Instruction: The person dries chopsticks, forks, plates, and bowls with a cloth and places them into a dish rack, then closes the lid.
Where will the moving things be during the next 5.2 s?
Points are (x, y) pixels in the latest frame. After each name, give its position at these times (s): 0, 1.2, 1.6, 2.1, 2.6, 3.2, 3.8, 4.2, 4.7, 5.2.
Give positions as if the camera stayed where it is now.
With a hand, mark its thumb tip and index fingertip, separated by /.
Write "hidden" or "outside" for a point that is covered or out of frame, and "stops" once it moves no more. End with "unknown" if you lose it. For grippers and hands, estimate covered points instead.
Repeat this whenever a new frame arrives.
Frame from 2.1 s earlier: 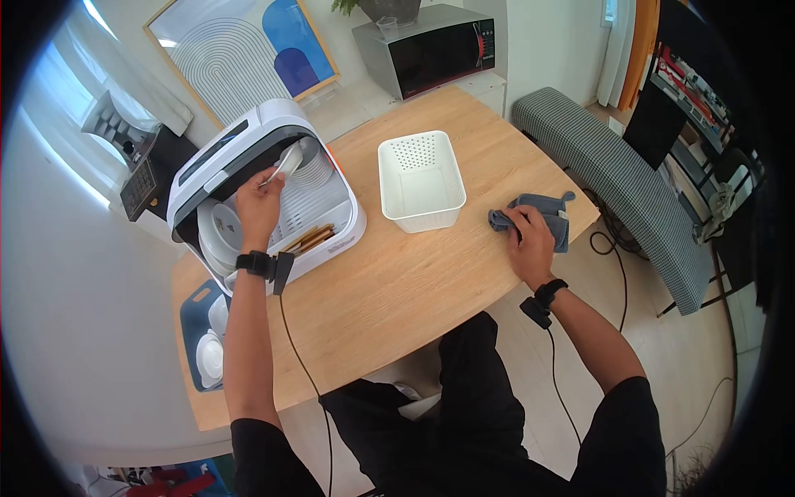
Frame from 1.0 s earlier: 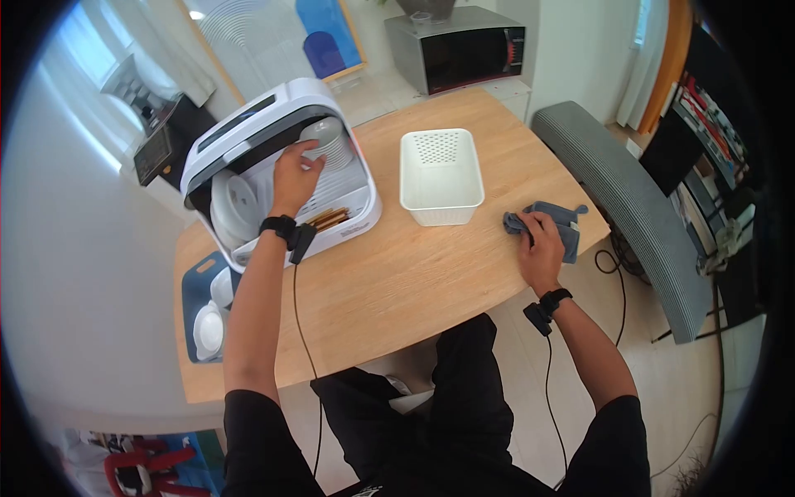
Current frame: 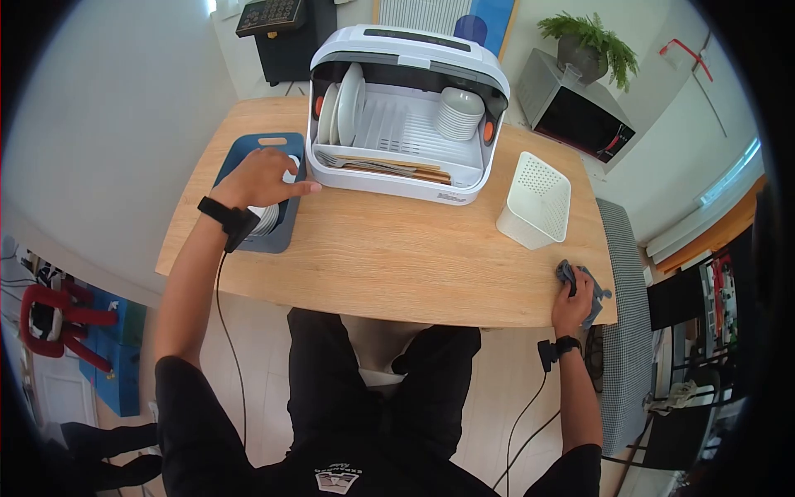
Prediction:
small white square bowl: (291, 168) (275, 141) (320, 225) (365, 255) (366, 252) (412, 236) (411, 236) (409, 226) (390, 212) (408, 211)
left hand: (315, 186)/(288, 176) (297, 192)/(280, 162) (344, 292)/(333, 251) (360, 310)/(357, 279) (364, 279)/(337, 226) (401, 265)/(416, 204) (392, 264)/(418, 208) (399, 239)/(414, 208) (371, 172)/(410, 198) (391, 204)/(412, 191)

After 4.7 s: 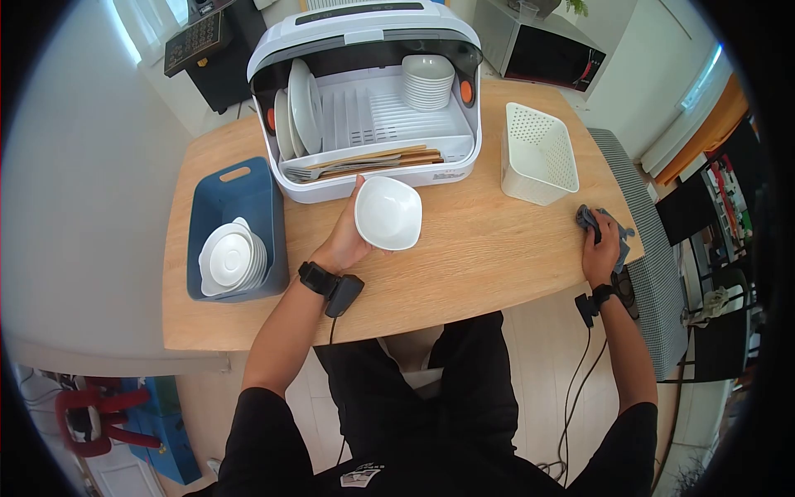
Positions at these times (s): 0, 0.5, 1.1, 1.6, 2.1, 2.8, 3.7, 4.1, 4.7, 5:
small white square bowl: (388, 214) (408, 208) (408, 207) (377, 214) (386, 215) (413, 216) (415, 222) (418, 238) (412, 224) (420, 244)
gray drying cloth: (605, 232) (605, 232) (605, 232) (605, 232) (605, 232) (514, 236) (442, 238) (452, 242) (447, 242) (446, 257)
left hand: (352, 176)/(404, 190) (387, 207)/(404, 183) (383, 204)/(403, 184) (335, 178)/(399, 193) (347, 181)/(390, 181) (393, 215)/(413, 191) (413, 237)/(419, 193) (414, 245)/(428, 212) (404, 238)/(419, 197) (409, 252)/(432, 215)

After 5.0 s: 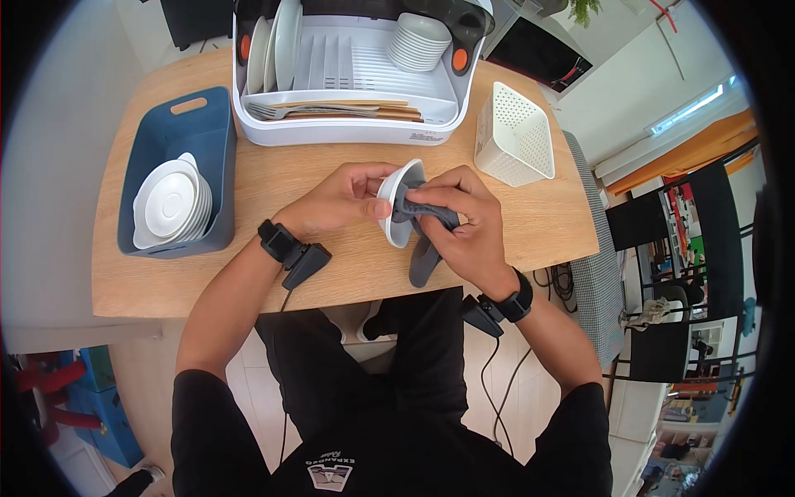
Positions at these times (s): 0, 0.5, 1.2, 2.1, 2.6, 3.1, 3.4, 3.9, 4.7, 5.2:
small white square bowl: (400, 203) (396, 187) (399, 199) (400, 205) (398, 188) (398, 182) (400, 178) (395, 186) (391, 199) (392, 209)
gray drying cloth: (422, 221) (421, 202) (441, 214) (427, 202) (429, 223) (431, 229) (457, 221) (447, 227) (433, 225) (443, 207)
left hand: (391, 209)/(411, 173) (389, 202)/(407, 159) (397, 228)/(413, 162) (394, 215)/(417, 172) (398, 215)/(409, 154) (392, 199)/(400, 155) (389, 197)/(401, 160) (387, 186)/(390, 145) (397, 219)/(412, 158) (379, 218)/(416, 167)
right hand: (426, 216)/(410, 195) (437, 207)/(413, 186) (440, 189)/(437, 163) (434, 204)/(418, 182) (431, 219)/(410, 199) (440, 223)/(423, 196) (468, 212)/(460, 185) (458, 221)/(445, 198) (447, 222)/(430, 199) (455, 206)/(439, 183)

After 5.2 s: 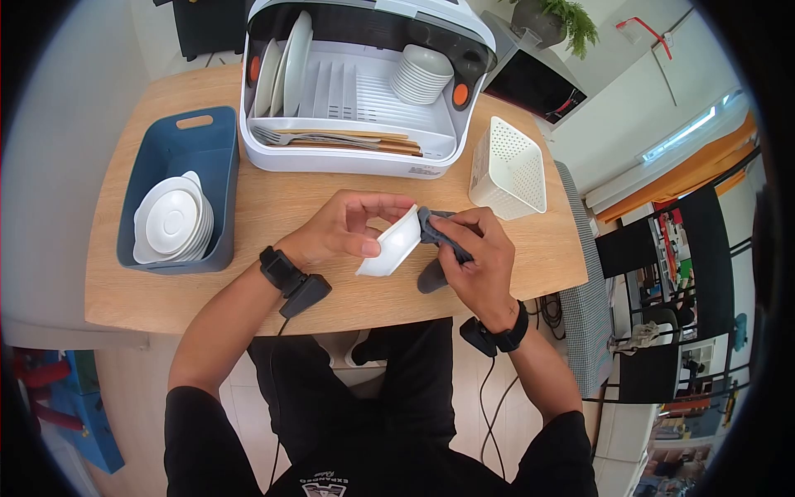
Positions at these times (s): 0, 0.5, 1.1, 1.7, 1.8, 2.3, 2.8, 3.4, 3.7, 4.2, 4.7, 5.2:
small white square bowl: (391, 244) (390, 212) (390, 216) (388, 226) (387, 226) (384, 241) (386, 207) (382, 204) (394, 197) (393, 203) (394, 227) (396, 222)
gray drying cloth: (440, 242) (411, 260) (408, 265) (417, 264) (426, 260) (437, 233) (396, 260) (427, 245) (445, 236) (443, 234) (417, 226) (423, 272)
left hand: (380, 253)/(415, 203) (375, 214)/(394, 172) (381, 219)/(399, 181) (378, 221)/(406, 194) (380, 223)/(405, 195) (378, 232)/(412, 205) (374, 198)/(390, 169) (375, 189)/(388, 167) (361, 164)/(391, 168) (368, 173)/(397, 177) (387, 216)/(410, 202) (394, 240)/(405, 188)
right hand: (451, 241)/(437, 219) (418, 266)/(407, 246) (424, 269)/(408, 248) (432, 269)/(420, 247) (439, 262)/(429, 240) (449, 238)/(437, 218) (408, 266)/(395, 255) (434, 242)/(426, 223) (456, 231)/(453, 210) (454, 230)/(451, 210) (429, 233)/(415, 217) (417, 251)/(410, 229)

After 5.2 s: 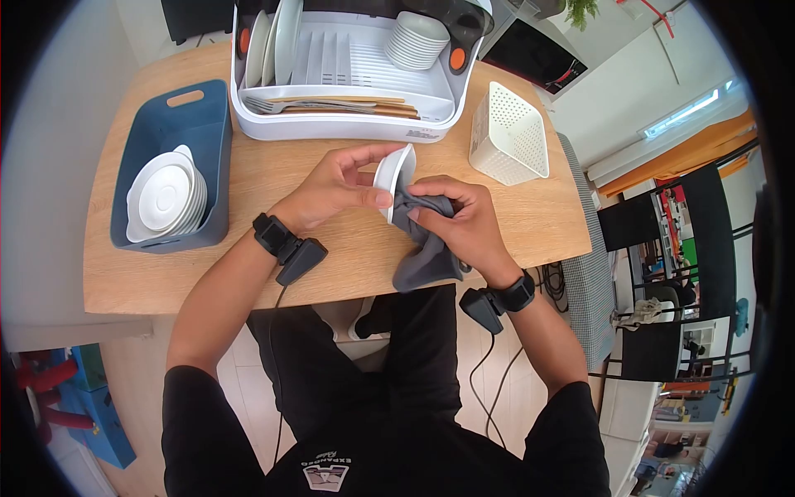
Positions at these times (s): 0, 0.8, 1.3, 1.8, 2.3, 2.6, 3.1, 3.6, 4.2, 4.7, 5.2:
small white square bowl: (395, 183) (392, 171) (398, 179) (388, 184) (391, 181) (385, 177) (392, 174) (436, 157) (444, 32) (426, 27) (423, 24)
gray drying cloth: (425, 236) (531, 236) (557, 205) stops
left hand: (393, 200)/(403, 149) (387, 185)/(391, 131) (392, 212)/(372, 165) (381, 218)/(361, 176) (387, 227)/(395, 158) (382, 218)/(389, 154) (383, 212)/(395, 194) (428, 170)/(437, 160) (444, 39)/(444, 30) (422, 32)/(428, 29) (435, 60)/(441, 37)
right hand: (418, 213)/(409, 190) (548, 215)/(552, 197) (562, 209)/(566, 195) (543, 208)/(545, 197) stops

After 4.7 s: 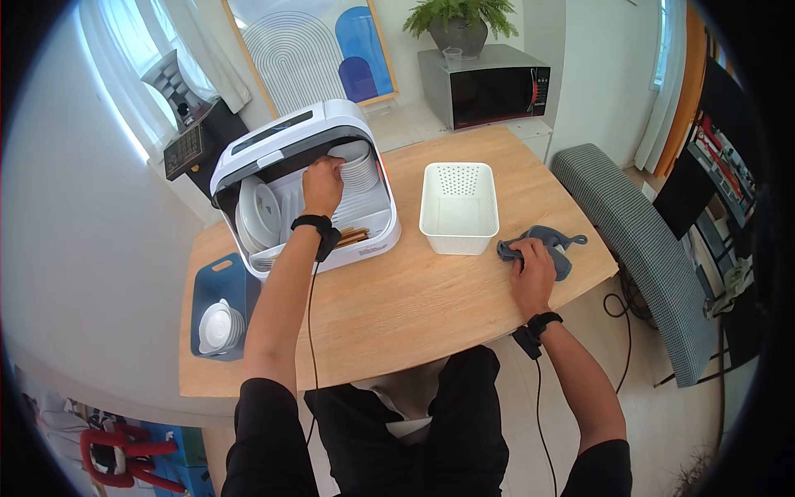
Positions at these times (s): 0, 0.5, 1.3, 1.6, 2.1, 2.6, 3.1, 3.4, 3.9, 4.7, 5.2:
small round white saucer: (216, 327) (216, 327) (216, 327) (216, 327) (214, 327) (215, 319) (276, 333) (298, 345) (298, 349) (304, 348) (324, 341)
left hand: (338, 168)/(343, 161) (347, 191)/(343, 169) (233, 336)/(222, 319) (229, 337)/(221, 323) (221, 340)/(218, 326) (202, 328)/(201, 315) (267, 346)/(265, 336) (296, 365)/(289, 351) (307, 369)/(284, 336) (318, 367)/(290, 322) (336, 361)/(316, 311)

